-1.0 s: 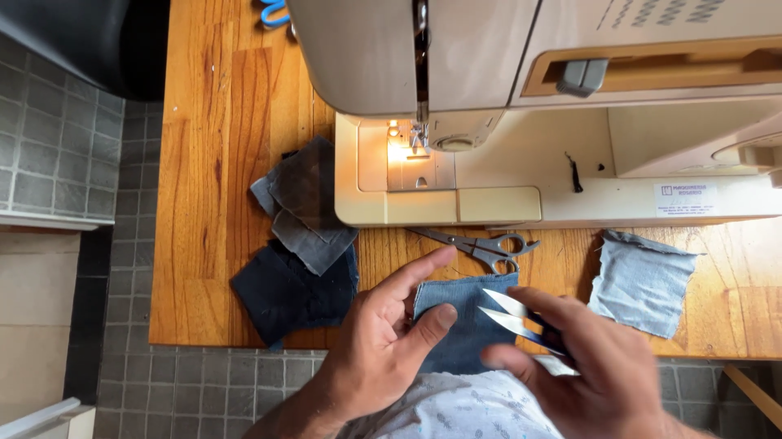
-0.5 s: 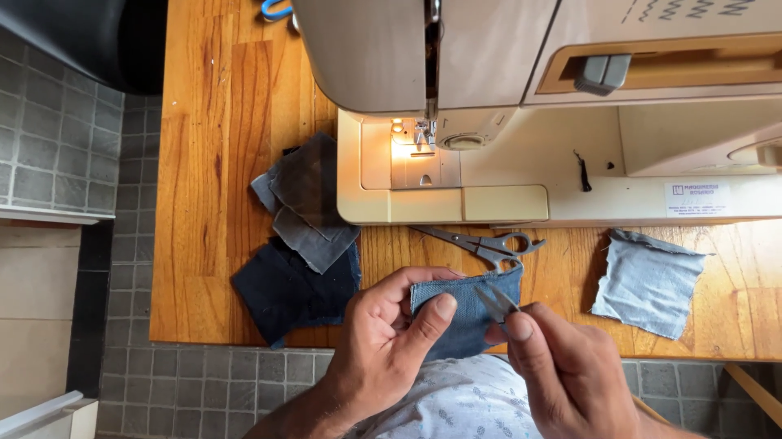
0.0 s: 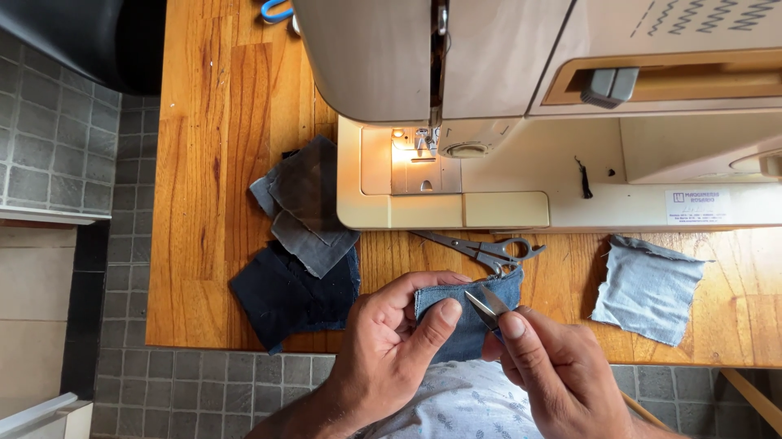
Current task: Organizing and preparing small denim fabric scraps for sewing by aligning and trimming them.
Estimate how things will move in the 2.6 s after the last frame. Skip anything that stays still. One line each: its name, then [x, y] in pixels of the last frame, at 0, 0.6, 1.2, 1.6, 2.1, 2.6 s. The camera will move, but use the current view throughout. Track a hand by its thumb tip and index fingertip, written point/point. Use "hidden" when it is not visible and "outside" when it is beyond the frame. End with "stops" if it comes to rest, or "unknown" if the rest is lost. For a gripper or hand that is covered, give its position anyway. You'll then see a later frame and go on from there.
blue denim scrap with stitched edge: [466, 317] [470, 322] [481, 318] [485, 328] stops
dark blue thread snips: [495, 313] [499, 314] [507, 307] [514, 308] [585, 303] [594, 301]
left hand: [454, 307]/[469, 285] [459, 311]/[470, 290] [471, 304]/[481, 296] [478, 302]/[469, 336] [482, 323]/[491, 316] [479, 325]/[484, 302]
right hand: [513, 321]/[490, 364] [516, 322]/[493, 365] [525, 322]/[497, 348] [532, 326]/[500, 350] [593, 316]/[544, 317] [538, 314]/[560, 255]

